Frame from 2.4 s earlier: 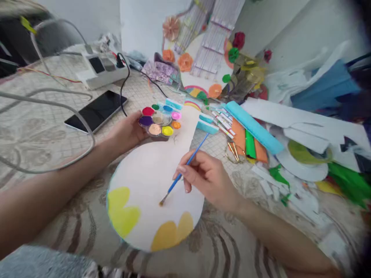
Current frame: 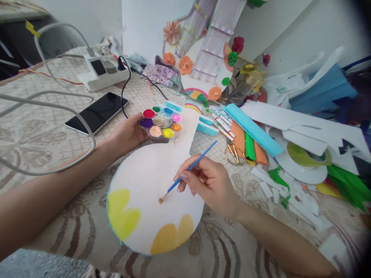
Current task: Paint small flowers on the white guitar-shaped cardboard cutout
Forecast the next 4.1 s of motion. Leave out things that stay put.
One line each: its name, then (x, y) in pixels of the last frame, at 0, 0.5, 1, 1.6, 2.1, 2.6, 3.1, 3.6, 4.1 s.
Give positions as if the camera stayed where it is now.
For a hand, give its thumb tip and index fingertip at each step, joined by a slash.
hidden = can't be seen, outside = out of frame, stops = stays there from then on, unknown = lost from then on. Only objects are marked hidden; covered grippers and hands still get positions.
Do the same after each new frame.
blue paintbrush: (188, 171) (192, 182) (204, 170) (194, 183) (192, 184) (202, 172) (204, 167) (193, 182) (192, 185)
right hand: (183, 171)/(183, 174) (182, 189)/(182, 190) (190, 177)/(190, 180) (185, 191)/(184, 194) (182, 192)/(182, 195) (190, 181)/(191, 185) (192, 176)/(192, 179) (185, 188)/(189, 192) (183, 193)/(187, 196)

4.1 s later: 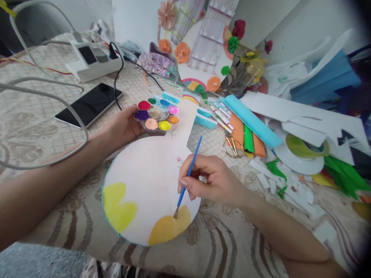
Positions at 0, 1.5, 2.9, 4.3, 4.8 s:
blue paintbrush: (188, 177) (199, 149) (203, 145) (188, 154) (203, 145)
right hand: (179, 186)/(183, 188) (189, 154)/(192, 157) (193, 148)/(194, 151) (187, 148)/(189, 152) (194, 143)/(194, 147)

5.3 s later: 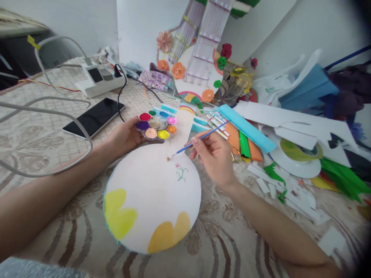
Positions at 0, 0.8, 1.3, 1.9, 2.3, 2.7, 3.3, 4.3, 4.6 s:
blue paintbrush: (198, 140) (183, 159) (194, 148) (198, 141) (194, 145) (195, 142) (199, 138) (192, 136) (189, 141)
right hand: (191, 141)/(193, 146) (183, 152)/(185, 155) (188, 145)/(190, 149) (193, 139)/(194, 143) (196, 140)/(196, 143) (195, 137)/(196, 141) (197, 135)/(196, 139) (192, 133)/(194, 136) (191, 134)/(191, 137)

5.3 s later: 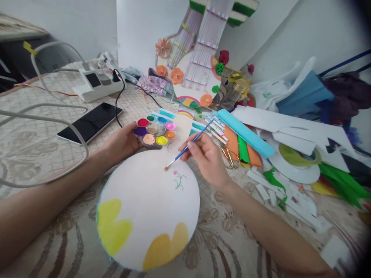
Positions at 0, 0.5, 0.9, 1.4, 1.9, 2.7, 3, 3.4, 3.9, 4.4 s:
blue paintbrush: (190, 144) (200, 142) (184, 160) (197, 147) (192, 165) (182, 175) (178, 177) (185, 164) (184, 169) (177, 177)
right hand: (190, 141)/(191, 144) (195, 140)/(195, 141) (186, 151)/(186, 152) (194, 147)/(194, 148) (188, 162)/(188, 163) (179, 173)/(179, 173) (178, 175)/(178, 174) (182, 168)/(181, 167) (180, 170)/(180, 171) (177, 175)/(176, 174)

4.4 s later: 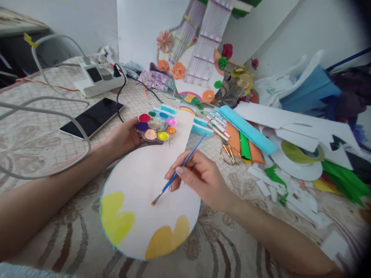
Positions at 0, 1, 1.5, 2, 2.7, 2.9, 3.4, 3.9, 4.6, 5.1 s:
blue paintbrush: (179, 170) (181, 173) (203, 148) (207, 149) (185, 164) (190, 154) (197, 150) (208, 149) (192, 158) (203, 149)
right hand: (178, 168)/(177, 167) (179, 172)/(179, 173) (201, 146)/(200, 147) (201, 152)/(200, 153) (184, 163)/(183, 164) (186, 158)/(185, 159) (192, 155)/(191, 155) (201, 153)/(200, 154) (189, 162)/(187, 161) (196, 153)/(195, 154)

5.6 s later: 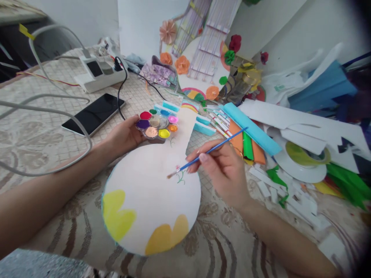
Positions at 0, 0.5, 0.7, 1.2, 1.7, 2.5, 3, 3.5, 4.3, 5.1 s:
blue paintbrush: (207, 153) (208, 150) (189, 175) (188, 176) (189, 179) (200, 162) (201, 165) (198, 168) (204, 157) (199, 159)
right hand: (200, 154)/(200, 154) (203, 151)/(202, 152) (186, 178)/(184, 178) (186, 175)/(185, 175) (185, 183)/(185, 183) (196, 166)/(195, 165) (195, 168)/(194, 169) (194, 169)/(194, 170) (197, 162)/(196, 162) (197, 159)/(193, 156)

